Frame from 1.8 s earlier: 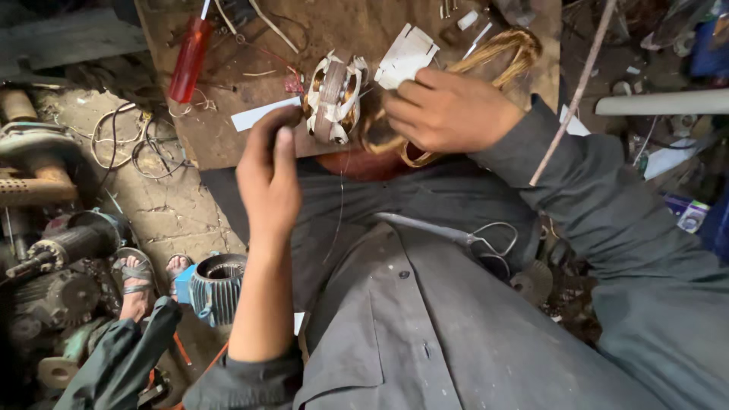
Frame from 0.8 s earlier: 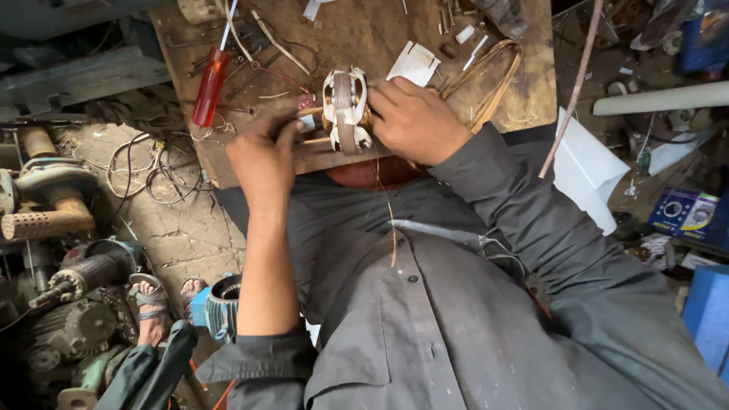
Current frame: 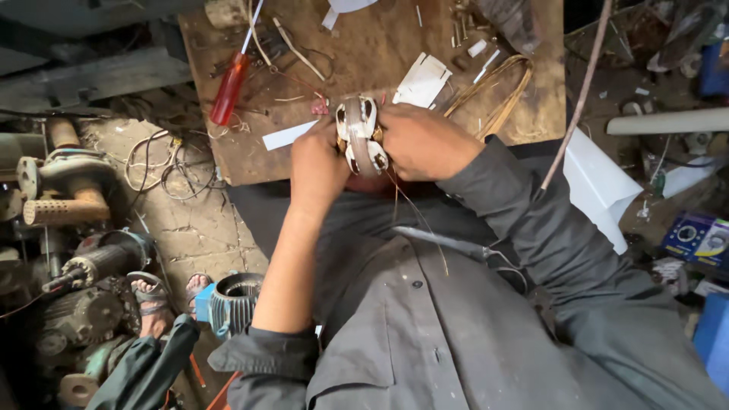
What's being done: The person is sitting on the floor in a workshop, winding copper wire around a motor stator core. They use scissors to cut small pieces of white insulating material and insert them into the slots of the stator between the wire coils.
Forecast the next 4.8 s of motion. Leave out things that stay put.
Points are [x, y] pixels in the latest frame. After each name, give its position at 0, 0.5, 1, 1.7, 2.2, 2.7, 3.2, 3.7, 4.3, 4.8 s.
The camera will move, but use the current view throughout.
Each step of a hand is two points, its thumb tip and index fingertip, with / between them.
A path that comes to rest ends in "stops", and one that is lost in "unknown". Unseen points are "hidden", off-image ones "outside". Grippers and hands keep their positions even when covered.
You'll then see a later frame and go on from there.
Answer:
motor stator core with white insulation: [360, 134] [384, 126] [393, 124] [396, 122] [405, 116] [413, 113] [394, 118] [321, 156] stops
copper wire coil threaded in stator: [377, 133] [388, 134] [376, 132] [371, 126] [373, 120] [379, 119] [378, 116] [291, 168] stops
long white insulation strip: [289, 136] [289, 136] [289, 136] [289, 136] [289, 136] [289, 136] [289, 136] [302, 135] [301, 158] [387, 133]
left hand: [351, 140]/[351, 131] [353, 132]/[351, 126] [357, 131]/[356, 120] [348, 135]/[348, 114] [349, 143]/[351, 122] [339, 152]/[350, 140] [337, 148]/[347, 131] [291, 153]/[279, 134] [297, 187]/[291, 182] [352, 172]/[361, 148]
right hand: [399, 164]/[396, 150] [422, 159]/[404, 144] [404, 138]/[396, 105] [404, 140]/[395, 119] [407, 135]/[395, 123] [413, 135]/[400, 121] [408, 135]/[394, 119] [406, 177]/[394, 166] [429, 201]/[421, 195] [499, 274]/[488, 248]

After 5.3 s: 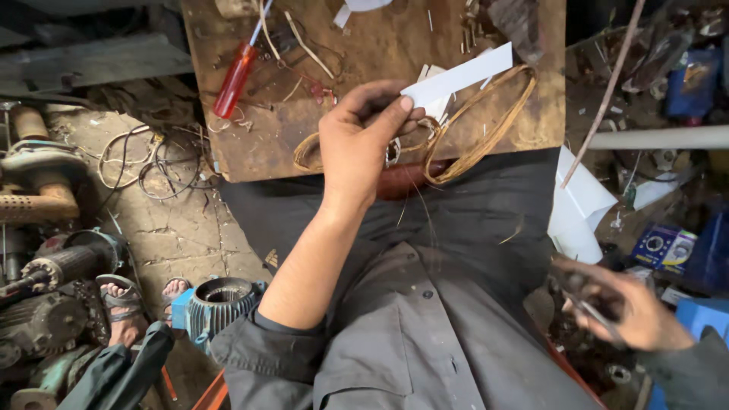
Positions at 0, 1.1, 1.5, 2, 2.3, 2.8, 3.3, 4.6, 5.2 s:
large metal scissors: [587, 305] [444, 164] [433, 173] [448, 176] [442, 169] [442, 165] [443, 165] hidden hidden
long white insulation strip: [458, 76] [458, 69] [452, 111] [444, 75] [447, 80] [453, 80] [457, 81] [427, 94] [427, 94]
left hand: [403, 104]/[402, 87] [405, 100]/[397, 84] [407, 109]/[396, 108] [405, 97]/[374, 59] [405, 100]/[400, 91] [414, 102]/[407, 89] [417, 102]/[408, 94] [433, 125]/[449, 105] [408, 116]/[429, 104]
right hand: [563, 311]/[550, 261] [428, 221]/[426, 174] [424, 225]/[421, 185] [434, 228]/[433, 186] [425, 220]/[425, 171] [420, 216]/[421, 171] [421, 215]/[424, 171] [484, 219]/[489, 188] [465, 128]/[469, 118]

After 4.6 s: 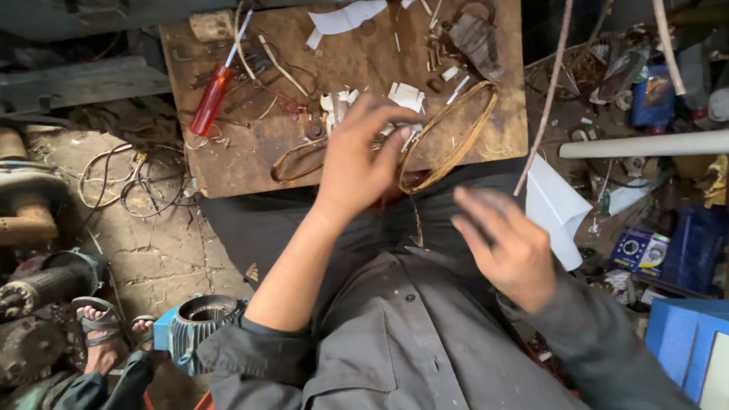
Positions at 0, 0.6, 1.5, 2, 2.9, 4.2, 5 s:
motor stator core with white insulation: [339, 112] [339, 112] [339, 112] [357, 135] [356, 133] [352, 136] [351, 136]
small white insulation piece: hidden [424, 135] [398, 141] hidden hidden hidden hidden
left hand: [404, 135]/[416, 116] [379, 127]/[398, 116] [392, 144]/[386, 128] [371, 139]/[355, 97] [370, 144]/[353, 101] [362, 149]/[346, 106] [367, 153]/[352, 111]
right hand: [459, 223]/[461, 193] [434, 137]/[437, 128] [407, 150]/[406, 132] [386, 141]/[386, 127] [378, 147]/[380, 131] [378, 141]/[383, 124] [377, 137]/[379, 126]

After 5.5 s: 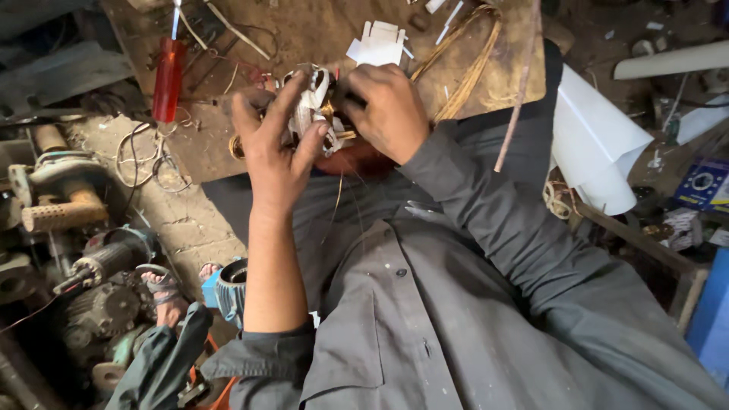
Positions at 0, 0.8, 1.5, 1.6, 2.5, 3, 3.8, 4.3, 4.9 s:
motor stator core with white insulation: [313, 109] [309, 115] [315, 151] [313, 139] [317, 156] [310, 156] [309, 161] [314, 151] [335, 135]
copper wire coil threaded in stator: [237, 146] [237, 146] [267, 164] [258, 151] [266, 158] [263, 157] [253, 159] [267, 149] [289, 144]
left hand: [328, 124]/[298, 81] [222, 139]/[212, 103] [308, 182]/[312, 148] [304, 173]/[304, 141] [312, 181]/[310, 160] [307, 175]/[306, 155] [303, 166]/[297, 153] [299, 170]/[297, 149] [292, 179]/[286, 149]
right hand: [342, 106]/[347, 88] [350, 148]/[352, 144] [357, 161]/[345, 140] [356, 148]/[345, 133] [358, 157]/[340, 133] [340, 157]/[319, 129] [348, 154]/[333, 130] [351, 152]/[343, 119] [355, 141]/[340, 101]

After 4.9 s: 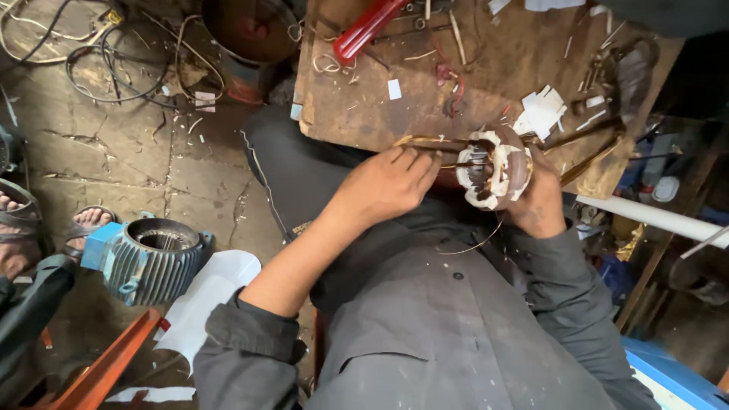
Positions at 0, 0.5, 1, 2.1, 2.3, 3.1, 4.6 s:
motor stator core with white insulation: [496, 169] [495, 167] [499, 170] [494, 174] [491, 173] [486, 178] [493, 154]
copper wire coil threaded in stator: [433, 148] [419, 144] [429, 140] [420, 141] stops
left hand: [418, 181]/[433, 152] [453, 176]/[459, 163] [455, 186]/[459, 171] [441, 190]/[452, 172] [440, 185]/[452, 169] [409, 131]/[414, 115] [559, 210]/[583, 200]
right hand: [487, 178]/[499, 140] [491, 170]/[500, 141] [506, 167]/[512, 140] [496, 167]/[499, 147] [505, 182]/[497, 157] [504, 196]/[496, 180] [491, 196]/[495, 173]

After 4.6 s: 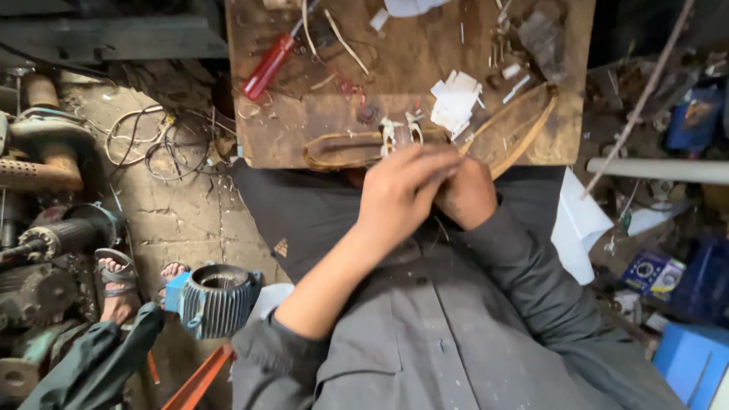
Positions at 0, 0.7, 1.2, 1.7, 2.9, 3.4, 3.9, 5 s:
motor stator core with white insulation: [401, 136] [435, 156] [435, 156] [434, 135] [408, 151] [408, 149] [409, 147] [416, 140]
small white insulation piece: hidden [439, 122] [439, 134] [443, 141] hidden hidden hidden hidden
left hand: [448, 167]/[456, 151] [443, 129]/[436, 101] [441, 140]/[438, 121] [425, 137]/[418, 112] [403, 191]/[382, 177] [400, 187]/[383, 173] [399, 179]/[384, 165] [332, 167]/[335, 150]
right hand: [434, 175]/[429, 152] [457, 133]/[459, 119] [457, 144]/[456, 124] [459, 143]/[464, 137] [420, 168]/[422, 156] [421, 169]/[421, 153] [434, 175]/[422, 154] [413, 184]/[420, 168]

